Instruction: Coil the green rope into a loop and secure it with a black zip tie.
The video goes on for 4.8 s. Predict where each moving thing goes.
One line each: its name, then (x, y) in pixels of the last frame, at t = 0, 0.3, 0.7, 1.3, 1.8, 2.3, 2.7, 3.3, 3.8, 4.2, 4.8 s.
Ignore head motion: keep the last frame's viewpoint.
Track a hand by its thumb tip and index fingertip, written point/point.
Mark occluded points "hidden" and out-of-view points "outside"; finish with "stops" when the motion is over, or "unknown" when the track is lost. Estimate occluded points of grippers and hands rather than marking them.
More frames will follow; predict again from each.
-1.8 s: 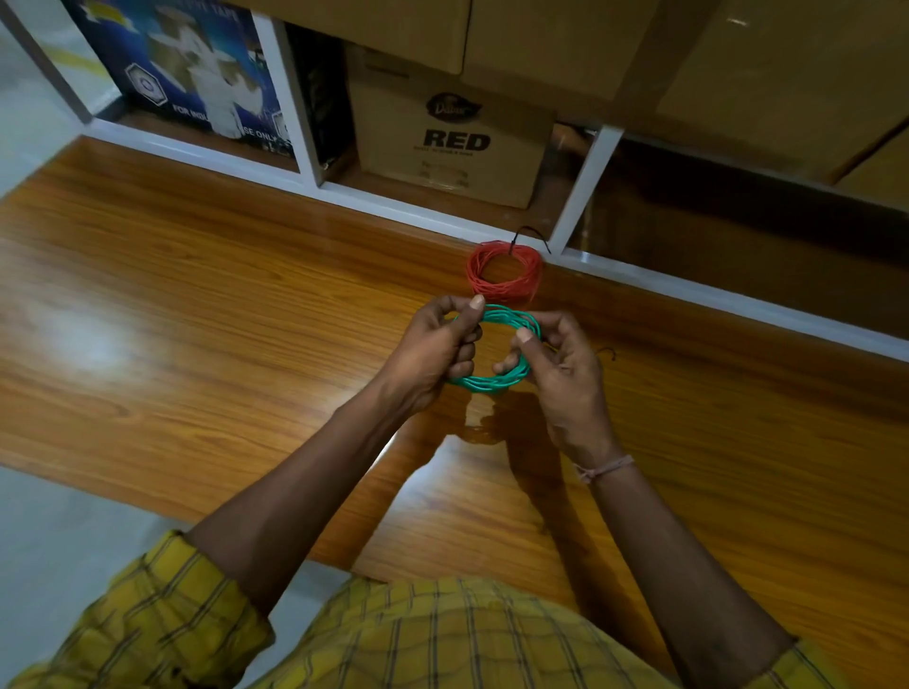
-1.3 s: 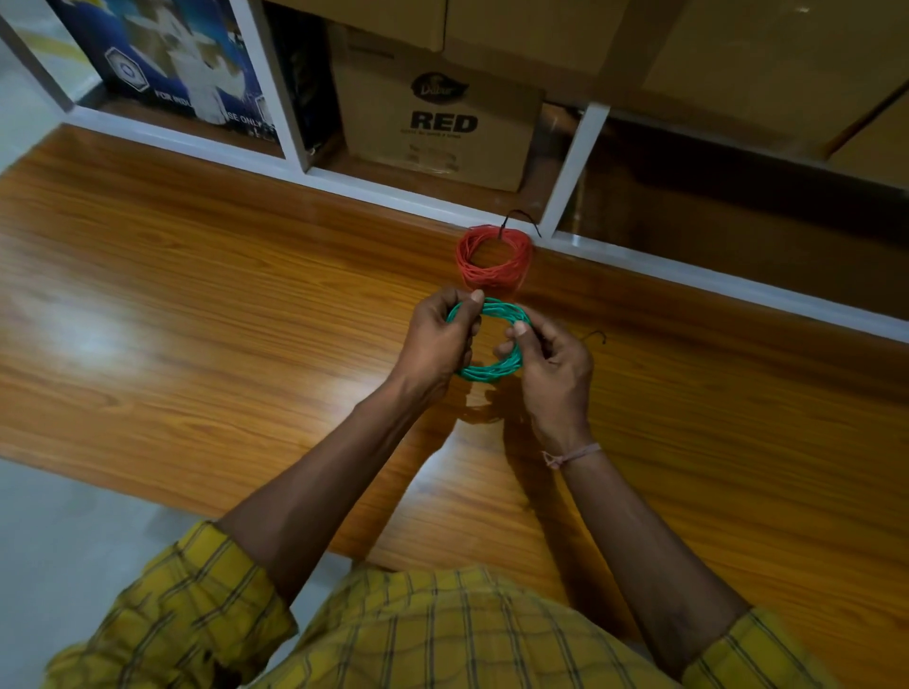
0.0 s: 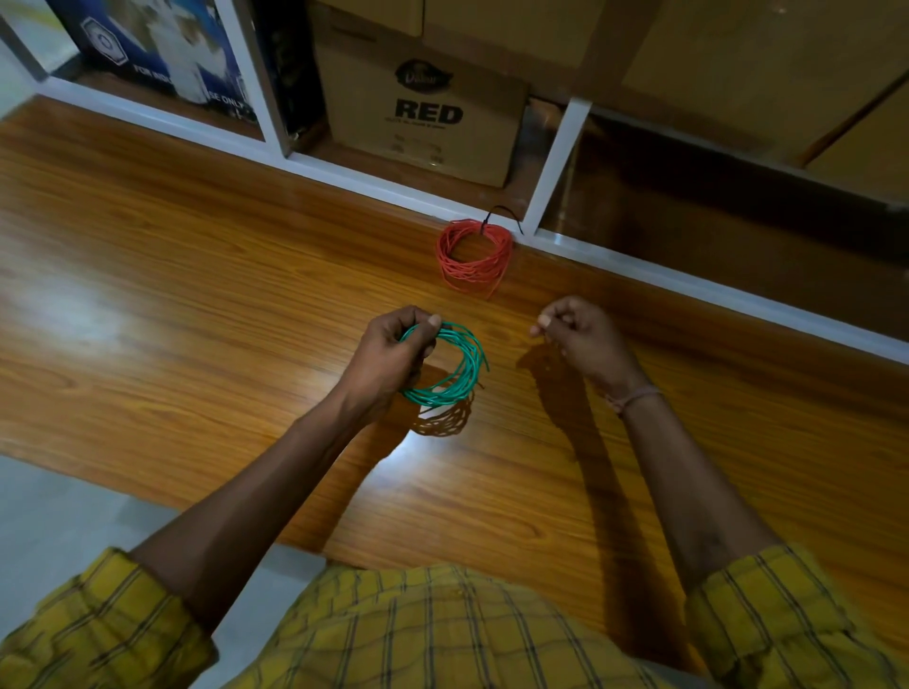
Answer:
black zip tie: (541, 338) (507, 345) (465, 363) (455, 350) (454, 351) (455, 352) (462, 343) (457, 305) (455, 310) (451, 306) (442, 308)
left hand: (437, 320)/(433, 342) (433, 321)/(430, 342) (439, 318)/(435, 340) (444, 311)/(443, 325) (435, 319)/(436, 317) (439, 308)/(446, 319) (439, 304)/(446, 306) (437, 312)/(431, 315) (439, 311)/(452, 314) (442, 308)/(445, 311) (438, 312)/(441, 312)
right hand: (544, 322)/(541, 325) (531, 320)/(524, 305) (481, 354)/(489, 350) (478, 334)/(483, 333) (480, 338)/(480, 339) (484, 344)/(480, 344) (488, 339)/(484, 336) (477, 326)/(480, 327) (474, 318)/(480, 318) (465, 311)/(474, 303) (458, 312)/(461, 302)

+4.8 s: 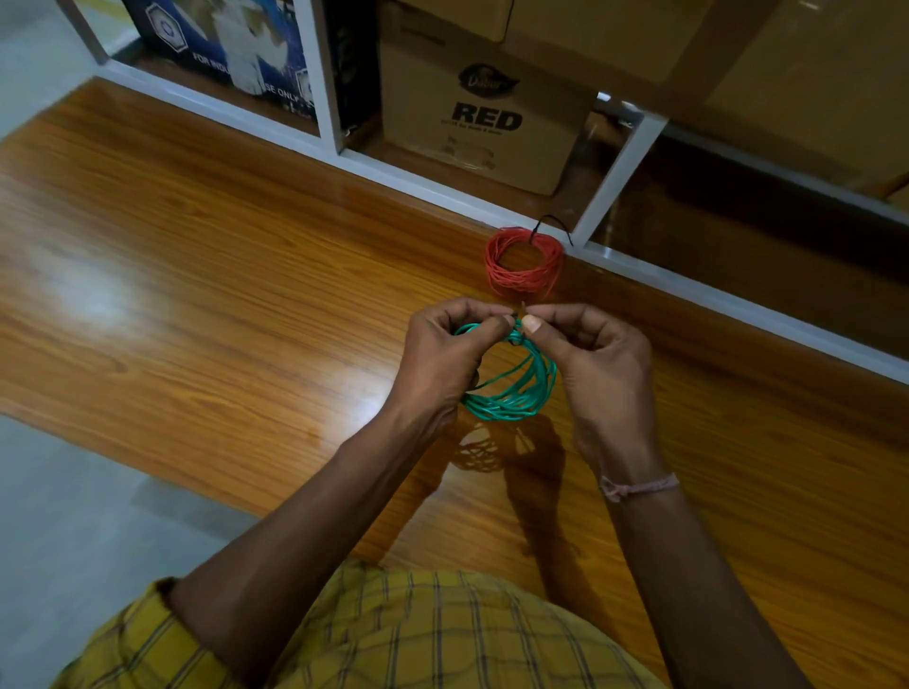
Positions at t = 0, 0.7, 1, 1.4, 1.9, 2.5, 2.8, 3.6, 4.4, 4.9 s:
green rope coil: (507, 372) (510, 369) (509, 373) (512, 382) (506, 384) (481, 384) (480, 384) (482, 387) (516, 362) (592, 303)
black zip tie: (517, 321) (524, 322) (526, 326) (533, 329) (529, 340) (523, 342) (523, 340) (515, 338) (532, 312) (592, 315)
left hand: (502, 323)/(508, 324) (504, 321)/(510, 319) (510, 327)/(515, 325) (519, 336)/(523, 333) (519, 338)/(524, 336) (513, 344)/(511, 341) (515, 341)/(510, 341) (500, 346)/(501, 349) (525, 315)/(524, 325) (534, 313)/(540, 245)
right hand: (529, 326)/(533, 316) (535, 330)/(537, 320) (536, 332)/(536, 322) (539, 334)/(551, 312) (541, 337)/(544, 336) (526, 331)/(531, 331) (525, 331)/(530, 331) (523, 333)/(533, 323) (537, 345)/(553, 329) (604, 298)/(630, 299)

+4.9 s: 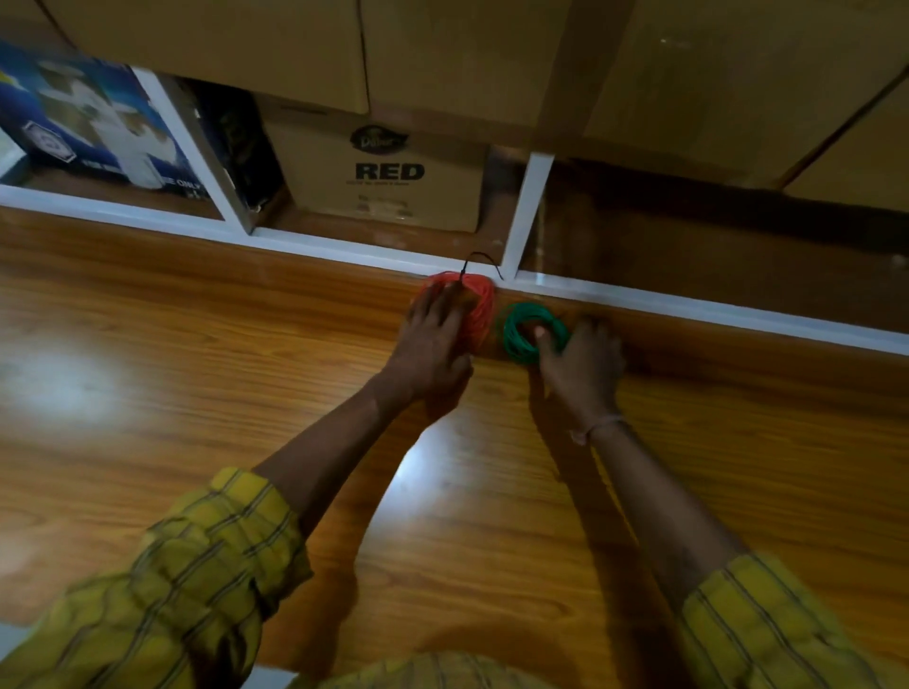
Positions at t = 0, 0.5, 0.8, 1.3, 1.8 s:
green rope coil: (534, 332) (547, 362) stops
black zip tie: (524, 360) (578, 347) (581, 351) (582, 353) hidden
red rope coil with black tie: (457, 304) (453, 343) (453, 348) (461, 349) (461, 349)
left hand: (474, 360)/(465, 290) (482, 410)/(485, 356) (480, 418)/(487, 358) (488, 419)/(491, 351) (493, 422)/(482, 357)
right hand: (539, 332)/(567, 325) (513, 397)/(530, 352) (517, 401)/(533, 357) (521, 404)/(535, 357) (525, 409)/(540, 359)

